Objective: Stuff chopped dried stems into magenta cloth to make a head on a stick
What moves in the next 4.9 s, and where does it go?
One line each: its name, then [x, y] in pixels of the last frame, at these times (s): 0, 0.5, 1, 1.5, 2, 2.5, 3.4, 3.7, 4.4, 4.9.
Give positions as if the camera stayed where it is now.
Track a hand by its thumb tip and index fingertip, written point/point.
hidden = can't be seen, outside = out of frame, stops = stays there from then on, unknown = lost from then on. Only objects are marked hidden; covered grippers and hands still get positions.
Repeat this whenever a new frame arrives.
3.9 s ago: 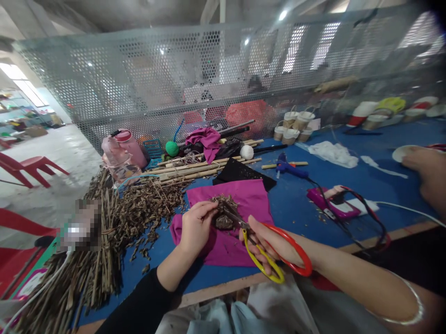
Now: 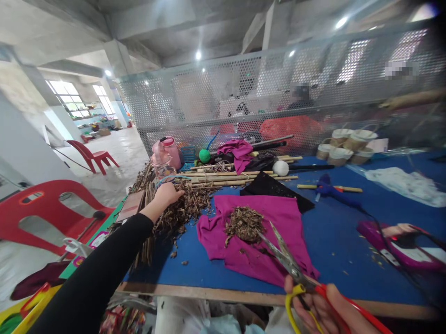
scissors with red and yellow handles: hidden hidden hidden [286, 268] [265, 242] [259, 239] [271, 240] [275, 240] [281, 248] [279, 251]
sprig of dried brown stems: hidden [197, 194] [171, 180] [210, 194] [236, 209] [234, 204] [244, 209] [245, 215] stops
left hand: [184, 190]/[173, 190] [176, 190]/[176, 187] [170, 182]/[172, 179] [204, 189]/[207, 184] [235, 202]/[231, 198] [242, 209]/[235, 196] [247, 209]/[239, 203] [250, 219]/[243, 217] [241, 218]/[239, 201] [244, 216]/[240, 207]

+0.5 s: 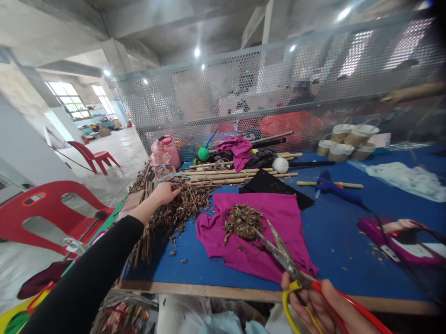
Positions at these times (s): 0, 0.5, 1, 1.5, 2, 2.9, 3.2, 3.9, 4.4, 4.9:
scissors with red and yellow handles: hidden hidden [284, 265] [263, 239] [258, 237] [269, 237] [273, 237] [280, 245] [277, 248] [284, 246]
sprig of dried brown stems: [197, 192] [170, 179] [208, 192] [235, 207] [232, 202] [242, 206] [243, 213] [244, 212] [242, 213] [243, 209]
left hand: [175, 189]/[175, 185] [169, 181]/[171, 178] [202, 188]/[205, 183] [233, 200]/[229, 196] [240, 207]/[233, 194] [244, 207]/[237, 201] [248, 216]/[241, 214] [240, 215]/[237, 199] [242, 214]/[239, 205] [244, 213]/[242, 206]

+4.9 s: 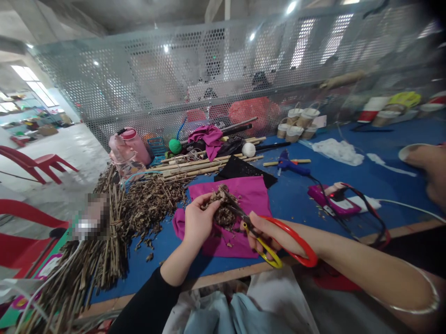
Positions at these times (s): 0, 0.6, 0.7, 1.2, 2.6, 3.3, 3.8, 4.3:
scissors with red and yellow handles: [255, 226] [254, 224] [253, 222] [254, 225] [253, 229] [282, 236] [252, 230] [249, 228]
left hand: [219, 201]/[216, 195] [217, 204]/[217, 202] [215, 202]/[216, 200] [217, 207]/[224, 203] [218, 209]/[222, 204] [219, 218]/[212, 200] [212, 211]/[217, 210] [211, 210]/[212, 204]
right hand: [250, 209]/[248, 238] [237, 206]/[242, 227] [244, 204]/[245, 229] [241, 206]/[245, 232] [237, 213]/[251, 234] [279, 216]/[270, 247] [241, 208]/[239, 239] [240, 207]/[241, 238]

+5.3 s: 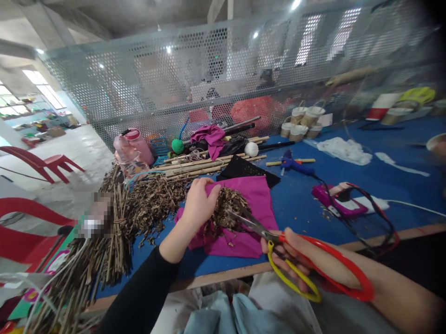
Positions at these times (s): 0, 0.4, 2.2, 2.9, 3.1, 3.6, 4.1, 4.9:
scissors with red and yellow handles: [284, 244] [326, 235] [275, 238] [251, 226] [252, 226] [256, 231] [252, 226] [266, 237]
left hand: [219, 187]/[215, 186] [248, 200]/[239, 199] [220, 210]/[220, 198] [218, 211]/[225, 211] [219, 210]/[224, 210] [222, 208]/[224, 205] [223, 209]/[227, 207] [219, 212]/[222, 209]
right hand: [277, 226]/[271, 254] [320, 220]/[304, 247] [266, 218]/[264, 247] [235, 209]/[242, 230] [238, 210]/[247, 232] [243, 213]/[246, 234] [237, 210]/[243, 231] [254, 215]/[258, 249]

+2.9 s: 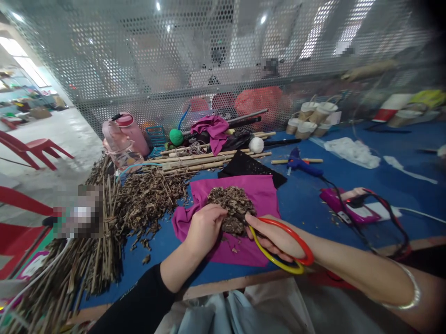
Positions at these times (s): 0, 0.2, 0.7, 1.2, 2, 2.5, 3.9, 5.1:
scissors with red and yellow handles: [261, 233] [263, 235] [266, 240] [262, 233] [281, 250] [263, 235] [270, 243] [307, 231]
left hand: [222, 213]/[230, 214] [223, 213]/[228, 213] [227, 211]/[229, 207] [228, 212]/[232, 210] [223, 214]/[226, 211] [221, 212]/[226, 208] [222, 206]/[215, 193] [199, 203]/[197, 199]
right hand: [242, 213]/[249, 236] [247, 216]/[255, 240] [253, 219]/[254, 242] [245, 214]/[249, 238] [269, 224]/[269, 261] [246, 213]/[252, 239] [258, 222]/[262, 248] [315, 215]/[276, 230]

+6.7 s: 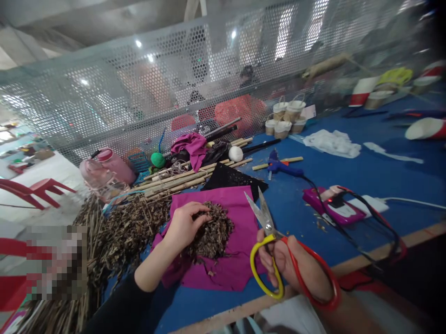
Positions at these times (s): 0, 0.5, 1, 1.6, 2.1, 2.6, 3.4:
scissors with red and yellow handles: [276, 241] [261, 253] [228, 234] [247, 243] [233, 268] [246, 248] [245, 240]
left hand: [209, 215]/[210, 210] [198, 222]/[205, 214] [199, 226]/[204, 224] [174, 237]/[176, 237] [185, 289]/[187, 289] [202, 290]/[206, 287] [185, 233]/[185, 224]
right hand: [289, 233]/[255, 239] [253, 234]/[256, 273] [210, 215]/[224, 243] [233, 231]/[253, 255] [238, 273]/[223, 256] [234, 254]/[233, 238] [230, 246]/[235, 231]

